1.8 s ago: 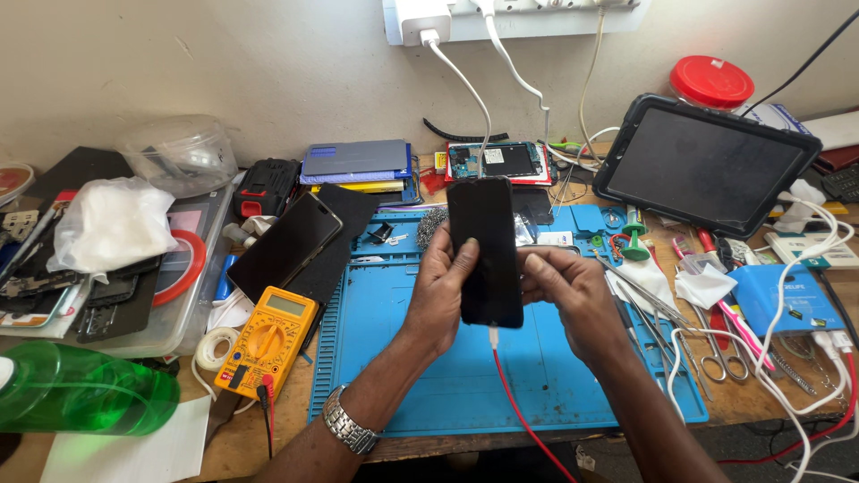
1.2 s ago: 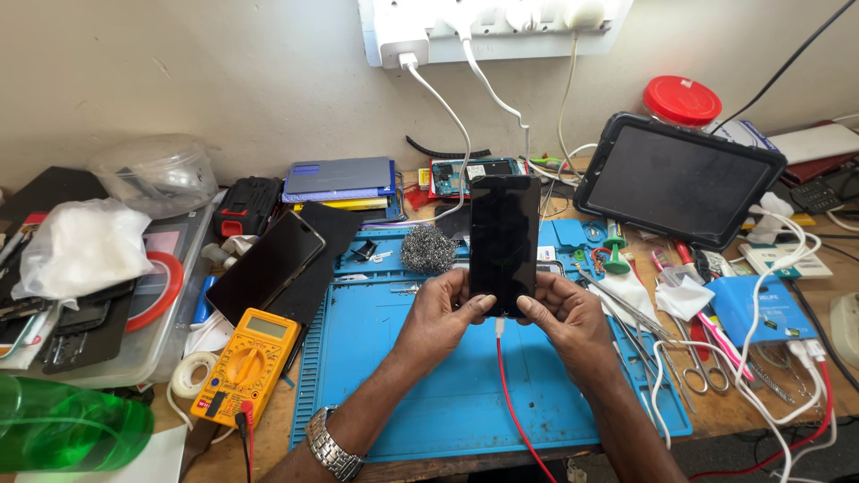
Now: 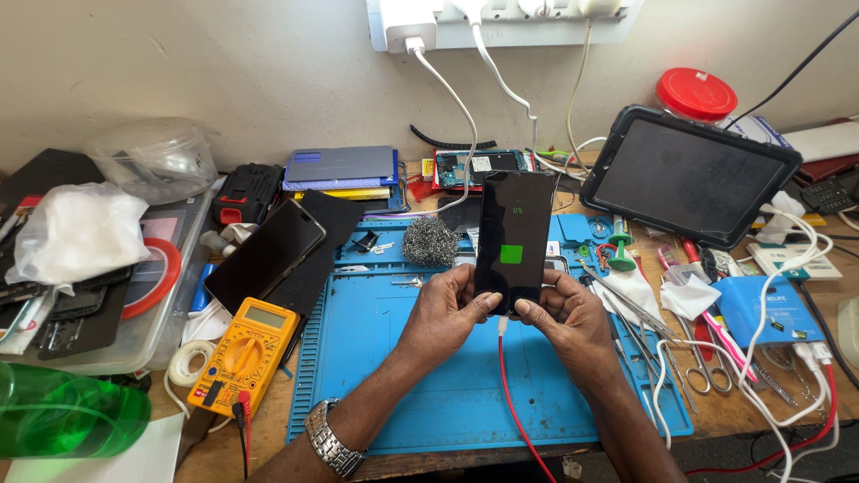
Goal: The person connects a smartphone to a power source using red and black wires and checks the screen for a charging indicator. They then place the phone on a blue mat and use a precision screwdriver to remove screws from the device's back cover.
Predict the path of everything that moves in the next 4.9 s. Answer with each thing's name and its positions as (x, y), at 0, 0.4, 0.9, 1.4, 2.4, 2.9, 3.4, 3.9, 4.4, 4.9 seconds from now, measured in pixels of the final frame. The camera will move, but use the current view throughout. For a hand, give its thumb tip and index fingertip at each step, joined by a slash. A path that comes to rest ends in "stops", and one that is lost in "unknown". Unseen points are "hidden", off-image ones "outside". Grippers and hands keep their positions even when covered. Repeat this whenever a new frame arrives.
black smartphone with exposed battery: (513, 243) (513, 244) (519, 236) (577, 218) (516, 275) (523, 275) (465, 353) (479, 361) (452, 364) (452, 369)
red charging cable: (510, 405) (511, 409) (521, 424) (546, 421) (527, 441) (599, 473) (614, 478) outside (587, 404) (587, 404)
precision screwdriver: (595, 315) (595, 315) (595, 315) (595, 315) (595, 315) (595, 315) (595, 315) (595, 315) (590, 303) (550, 260)
left hand: (500, 296)/(496, 291) (500, 297)/(497, 294) (487, 280)/(481, 282) (451, 335)/(453, 332) (493, 340)/(493, 324) (504, 356)/(486, 292) (455, 376)/(474, 358) (483, 459)/(468, 376) (496, 454)/(478, 375) (497, 460)/(478, 381)
right hand: (519, 307)/(523, 278) (519, 308)/(523, 278) (532, 297)/(532, 274) (572, 285)/(575, 268) (532, 341)/(530, 308) (551, 347)/(554, 312) (524, 400)/(519, 349) (535, 407)/(531, 352) (594, 319)/(616, 310) (563, 271)/(585, 224)

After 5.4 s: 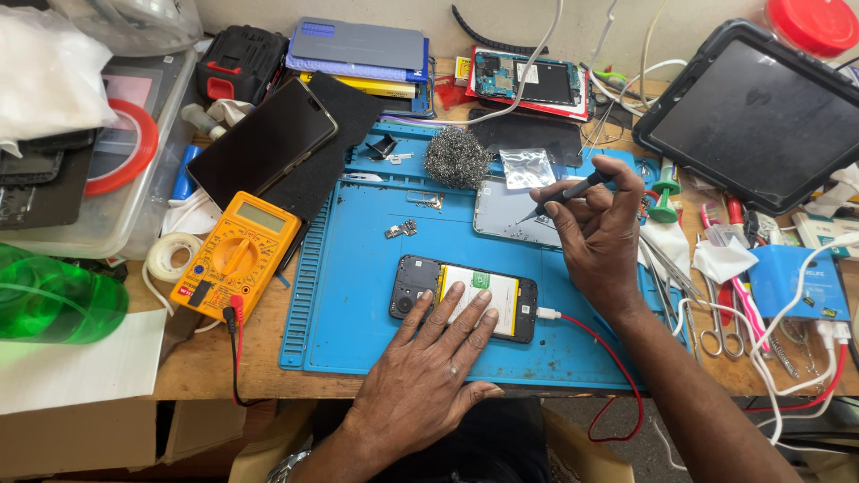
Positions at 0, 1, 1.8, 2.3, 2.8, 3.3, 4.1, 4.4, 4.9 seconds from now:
precision screwdriver: (566, 195) (447, 213) (444, 208) (413, 228) (379, 234) (375, 232) (390, 245) (394, 246) (384, 246)
left hand: (498, 396)/(488, 319) (419, 327)/(409, 279) (421, 328)/(410, 278) (421, 329)/(411, 279) (449, 370)/(437, 296) (450, 375)/(437, 299) (418, 321)/(396, 241) (424, 335)/(398, 243) (428, 328)/(390, 241)
right hand: (553, 205)/(592, 163) (455, 210)/(500, 164) (453, 210)/(496, 160) (435, 236)/(462, 190) (401, 236)/(400, 183) (405, 242)/(395, 197) (414, 245)/(409, 191) (415, 249)/(409, 195) (404, 247)/(397, 194)

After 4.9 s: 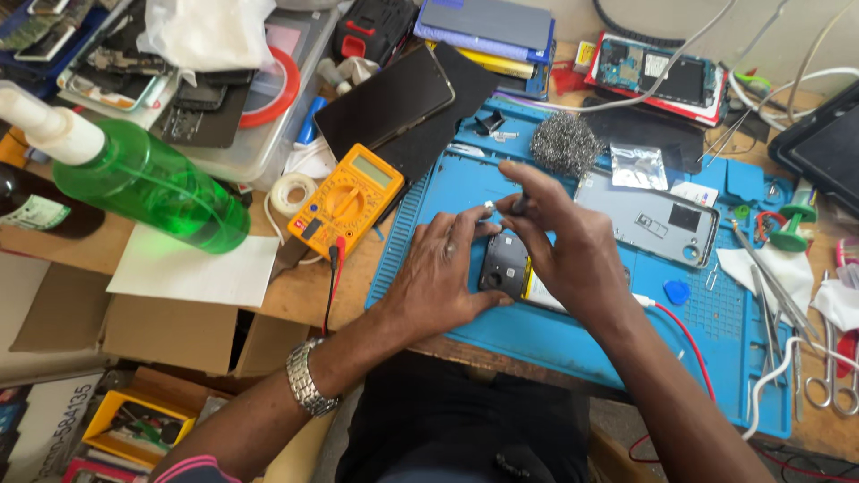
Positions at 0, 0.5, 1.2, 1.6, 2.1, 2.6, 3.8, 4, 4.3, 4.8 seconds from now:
black smartphone with exposed battery: (541, 282) (553, 280) (561, 279) (557, 278) (557, 275) stops
precision screwdriver: (518, 208) (722, 191) (696, 207) (604, 269) (599, 269) (597, 270) (598, 275) (589, 282) (556, 279) (561, 275)
left hand: (507, 305)/(488, 210) (503, 305)/(500, 239) (507, 309)/(512, 250) (504, 302)/(513, 274) (505, 301)/(513, 273) (504, 303)/(516, 279) stops
right hand: (504, 219)/(513, 162) (690, 191)/(774, 140) (675, 207)/(755, 162) (593, 265)/(651, 225) (586, 269)/(641, 225) (586, 267)/(638, 225) (583, 276)/(645, 236) (568, 284)/(625, 251) (544, 294)/(560, 248) (540, 280)/(560, 236)

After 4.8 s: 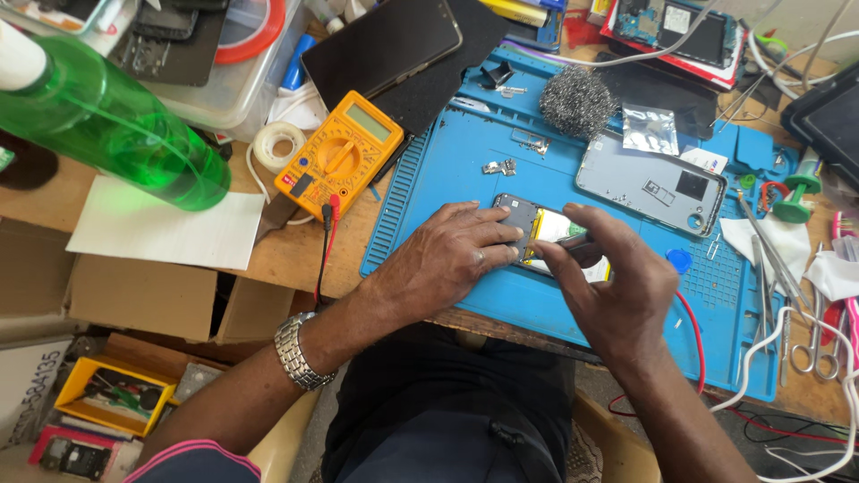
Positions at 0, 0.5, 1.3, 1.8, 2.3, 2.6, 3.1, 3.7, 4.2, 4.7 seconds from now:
precision screwdriver: (566, 243) (554, 239) (567, 244) (547, 248) (685, 159) (696, 176) (600, 214) stops
left hand: (493, 263)/(515, 251) (492, 262)/(514, 250) (488, 262)/(511, 252) (488, 257)/(517, 249) (495, 269)/(513, 243) (501, 273)/(514, 235) stops
right hand: (542, 248)/(568, 201) (538, 254)/(562, 207) (539, 251)/(572, 203) (551, 254)/(577, 220) (669, 163)/(736, 108) (671, 174)/(749, 119) (589, 211)/(643, 167) (585, 213)/(638, 170) (587, 215)/(644, 171) (587, 218)/(647, 175)

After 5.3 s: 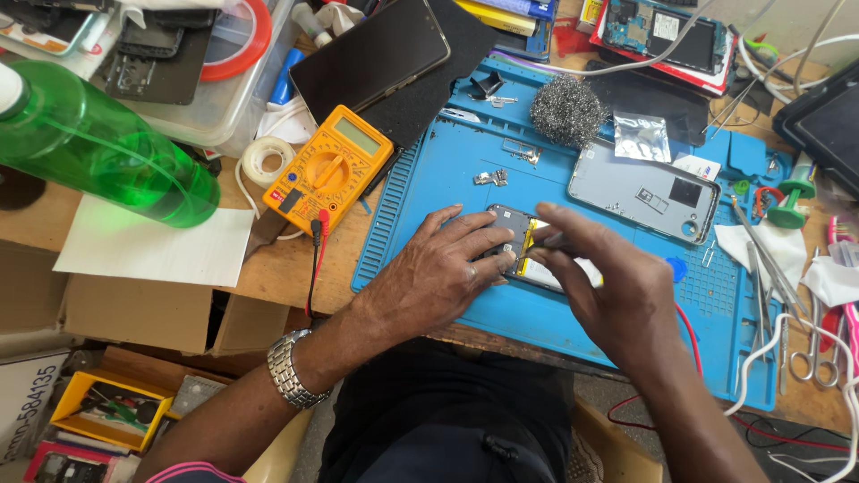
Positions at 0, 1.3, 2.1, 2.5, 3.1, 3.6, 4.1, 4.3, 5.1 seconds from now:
black smartphone with exposed battery: (545, 255) (545, 260) (563, 246) (555, 253) (556, 255) (553, 258) (551, 261) (553, 251) (549, 251)
precision screwdriver: (550, 240) (544, 255) (532, 246) (714, 167) (699, 174) (703, 174) (709, 180) (713, 171) (605, 205)
left hand: (496, 286)/(511, 258) (500, 287)/(511, 242) (498, 272)/(510, 244) (496, 276)/(505, 243) (495, 279)/(505, 247) (493, 278)/(504, 245) (493, 278)/(504, 244) (493, 275)/(505, 240) (499, 279)/(514, 227)
right hand: (540, 262)/(551, 213) (538, 257)/(554, 207) (534, 257)/(547, 214) (692, 167)/(772, 109) (679, 174)/(754, 115) (687, 172)/(771, 114) (693, 171)/(786, 109) (694, 173)/(795, 114) (585, 205)/(653, 158)

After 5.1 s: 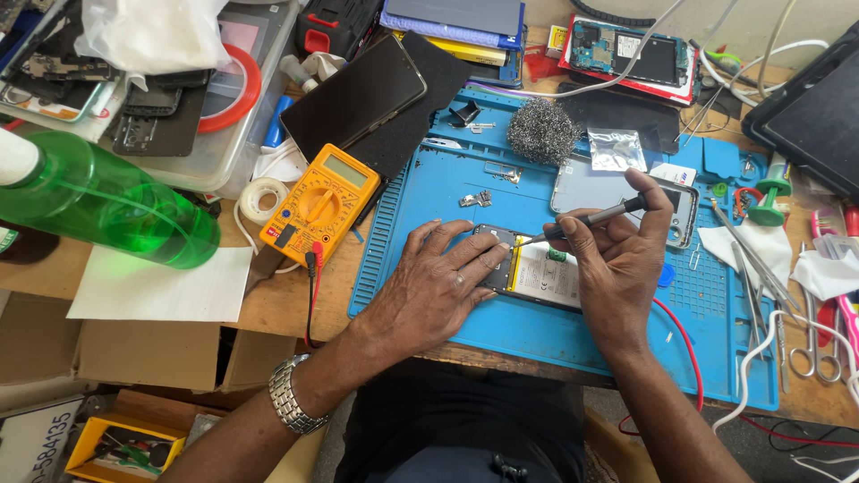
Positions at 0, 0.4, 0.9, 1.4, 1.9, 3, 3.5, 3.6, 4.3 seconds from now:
precision screwdriver: (585, 221) (585, 223) (587, 225) (585, 226) (585, 234) (574, 259) (574, 268) (575, 265) (559, 241)
left hand: (491, 299)/(502, 248) (492, 298)/(504, 246) (494, 298)/(505, 248) (492, 296)/(499, 249) (486, 270)/(488, 255) (475, 255)/(480, 277) (483, 258)/(485, 276) (484, 257)/(490, 270) (500, 305)/(496, 259)
right hand: (566, 223)/(625, 175) (565, 226)/(623, 177) (568, 228)/(629, 179) (565, 230)/(624, 180) (566, 233)/(635, 183) (550, 260)/(637, 223) (541, 270)/(631, 237) (545, 269)/(636, 232) (538, 249)/(585, 206)

